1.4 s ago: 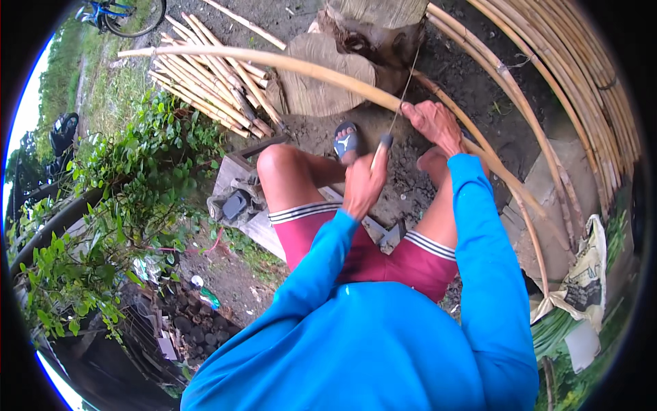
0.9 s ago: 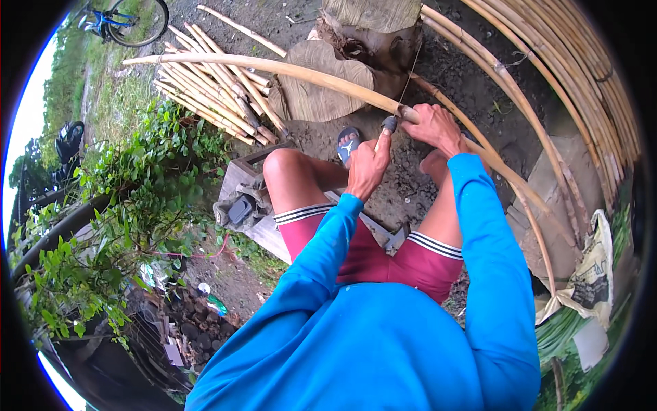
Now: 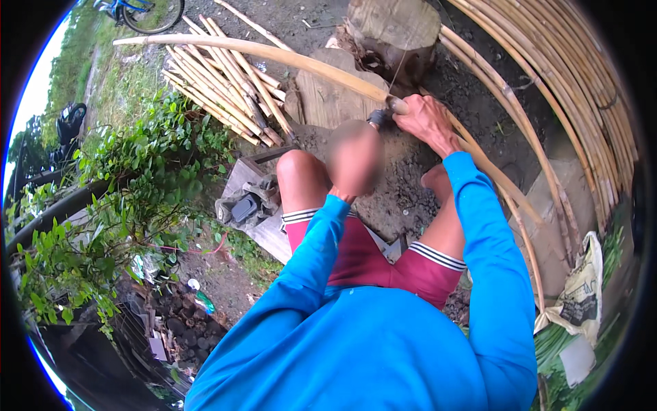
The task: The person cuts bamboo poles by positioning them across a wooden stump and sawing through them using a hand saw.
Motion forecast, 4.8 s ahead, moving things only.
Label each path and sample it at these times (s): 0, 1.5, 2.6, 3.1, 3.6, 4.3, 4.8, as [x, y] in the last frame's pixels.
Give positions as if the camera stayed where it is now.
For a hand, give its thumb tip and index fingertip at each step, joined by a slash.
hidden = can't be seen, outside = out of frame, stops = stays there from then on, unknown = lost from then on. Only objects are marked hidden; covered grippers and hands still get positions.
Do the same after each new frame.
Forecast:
hand saw with wooden handle: [387, 98] [375, 107] [316, 118] [327, 98] [329, 101] [326, 99] [324, 113]
long bamboo pole: [370, 90] [392, 97] [365, 64] [360, 70] [362, 73] [358, 76] [358, 87]
left hand: [373, 127]/[368, 153] [362, 129]/[358, 148] [307, 160]/[308, 162] [323, 131]/[323, 135] [326, 132]/[325, 133] [329, 128]/[318, 112] [326, 147]/[317, 128]
right hand: [402, 114]/[407, 112] [422, 123]/[432, 122] [405, 90]/[415, 85] [396, 86]/[412, 90] [400, 91]/[406, 86] [409, 103]/[423, 104] [405, 121]/[419, 122]

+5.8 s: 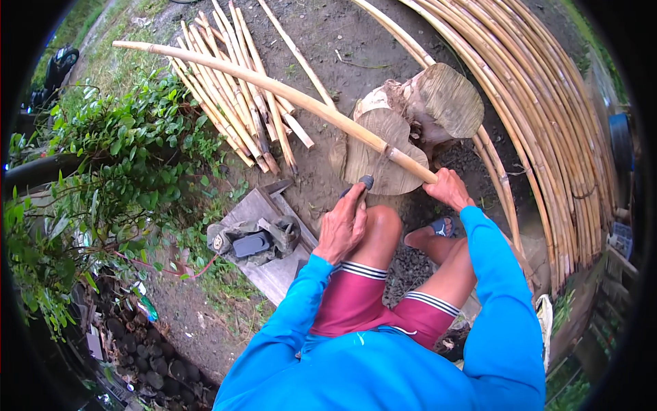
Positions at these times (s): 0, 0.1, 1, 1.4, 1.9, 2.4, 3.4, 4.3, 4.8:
hand saw with wooden handle: [372, 173] [371, 174] [367, 176] [371, 162] [356, 198] [371, 155] [362, 187] [374, 164] [353, 200]
left hand: [362, 209]/[360, 182] [362, 212]/[361, 184] [359, 205]/[351, 209] [360, 198]/[352, 209] [352, 220]/[344, 223] [361, 195]/[353, 202] [358, 210]/[350, 214] [362, 201]/[355, 205] [354, 223]/[350, 225]

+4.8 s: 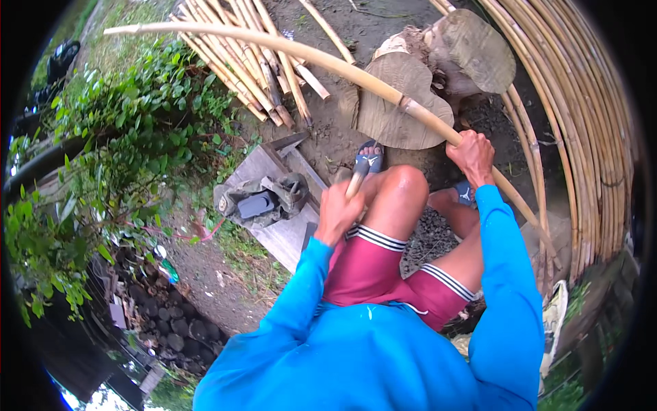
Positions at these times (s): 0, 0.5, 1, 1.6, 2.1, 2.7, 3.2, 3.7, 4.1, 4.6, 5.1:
hand saw with wooden handle: [370, 154] [393, 119] [371, 157] [397, 117] [396, 116] [367, 98] [362, 96] [352, 101] [336, 128] [351, 85] [328, 145]
long bamboo pole: [413, 108] [416, 111] [416, 110] [419, 114] [418, 113] [393, 94] [385, 95] [382, 88] [376, 90] stops
left hand: [369, 180]/[366, 182] [382, 158]/[374, 161] [374, 176]/[367, 179] [390, 152]/[380, 157] [386, 150]/[377, 154] [365, 132]/[359, 138] [356, 134]/[347, 138] [348, 138]/[342, 144] [333, 171]/[325, 177] [339, 134]/[329, 146] [322, 178]/[314, 185]
right hand: [455, 140]/[461, 141] [456, 143]/[462, 142] [456, 142]/[463, 142] [457, 146]/[464, 146] [455, 144]/[463, 145] [471, 153]/[478, 156] [467, 148]/[476, 149] [461, 142]/[469, 142] [462, 144]/[471, 146] stops

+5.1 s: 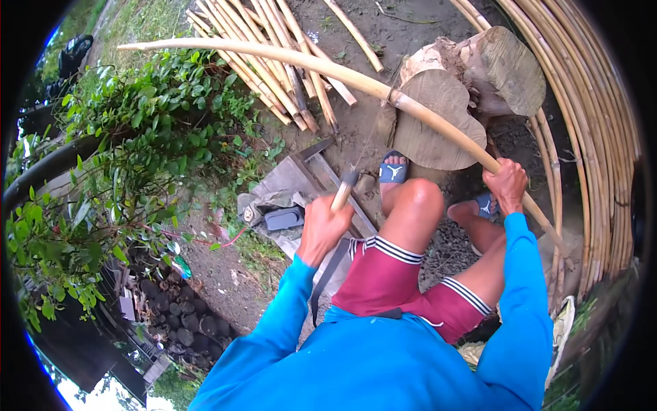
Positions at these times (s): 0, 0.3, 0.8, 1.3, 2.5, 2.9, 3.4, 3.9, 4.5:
hand saw with wooden handle: [358, 161] [361, 144] [344, 161] [297, 174] [303, 163] [464, 117] [511, 161] [499, 173] [509, 188]
long bamboo pole: [407, 104] [464, 138] [480, 148] [471, 113] hidden hidden hidden hidden hidden
long bamboo pole: hidden hidden hidden hidden hidden hidden [588, 141] [588, 141] [557, 100]
left hand: [352, 195]/[343, 201] [351, 186]/[342, 192] [344, 202]/[337, 202] [321, 219]/[319, 225] [335, 204]/[333, 209] [458, 190]/[449, 192] [481, 193]/[474, 186] [473, 198]/[467, 194] [476, 207]/[471, 199]
right hand: [488, 164]/[496, 166] [487, 162]/[495, 164] [494, 169]/[502, 166] [510, 183]/[516, 185] [534, 218]/[529, 215] [522, 219]/[521, 220] [498, 233]/[498, 237] [556, 169]/[561, 166] [564, 171]/[570, 167]

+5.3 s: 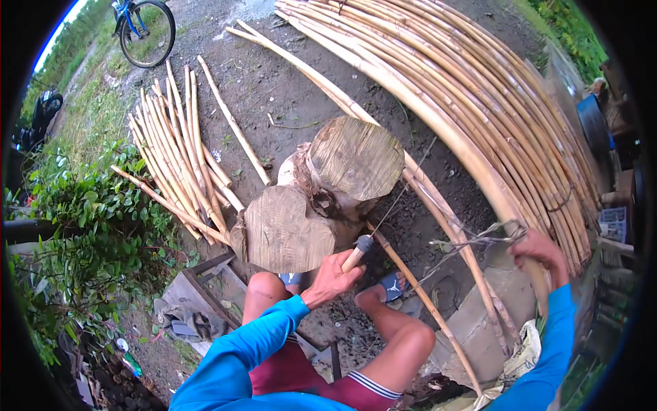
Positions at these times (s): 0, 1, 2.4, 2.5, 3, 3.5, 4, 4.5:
hand saw with wooden handle: [382, 221] [357, 212] [337, 197] [338, 197] [354, 231] [363, 219] [333, 186] [311, 192]
vine tie: [477, 241] [487, 285] [459, 182] stops
long bamboo pole: [457, 144] [469, 182] [469, 199] [461, 193] [480, 238] stops
long bamboo pole: hidden [452, 163] [452, 163] [452, 163] [452, 163] [451, 155] [467, 232] [449, 210]
left hand: [363, 269]/[358, 263] [346, 259]/[338, 259] [337, 253]/[330, 254] [340, 255]/[333, 255] [347, 272]/[339, 269] [354, 261]/[344, 263] [336, 243]/[329, 244] [324, 247]/[320, 253]
right hand: [514, 249]/[512, 243] [510, 299]/[501, 292] [470, 220]/[478, 226] [468, 222]/[474, 231] [491, 231]/[503, 221] [499, 230]/[502, 238] [487, 279]/[496, 284] [481, 330]/[494, 324]

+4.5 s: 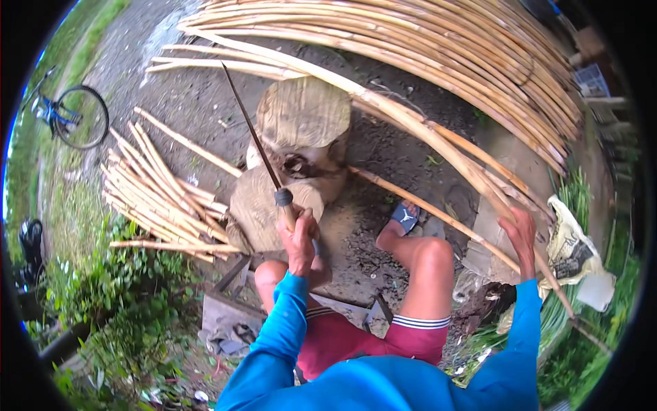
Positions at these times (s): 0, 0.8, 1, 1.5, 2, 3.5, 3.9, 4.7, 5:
hand saw with wooden handle: [269, 167] [253, 174] [278, 166] [275, 164] [280, 167] [274, 166] [278, 163] [324, 198] [341, 208]
short bamboo measuring stick: [441, 215] [441, 215] [441, 215] [441, 215] [454, 232] [468, 212] [468, 212] [448, 209] [438, 208]
long bamboo pole: [411, 123] [366, 184] [403, 199] stops
left hand: [305, 209]/[305, 217] [292, 211]/[290, 214] [311, 207]/[306, 210] [305, 206]/[301, 213] [307, 208]/[305, 214] [300, 206]/[298, 217] [302, 207]/[298, 214] [328, 231]/[329, 243] [337, 239]/[336, 251]
right hand: [499, 220]/[509, 208] [480, 242]/[487, 227] [474, 237]/[482, 224] [454, 244]/[465, 234] [456, 247]/[460, 244] [462, 219]/[476, 222] [469, 222]/[481, 225] stops

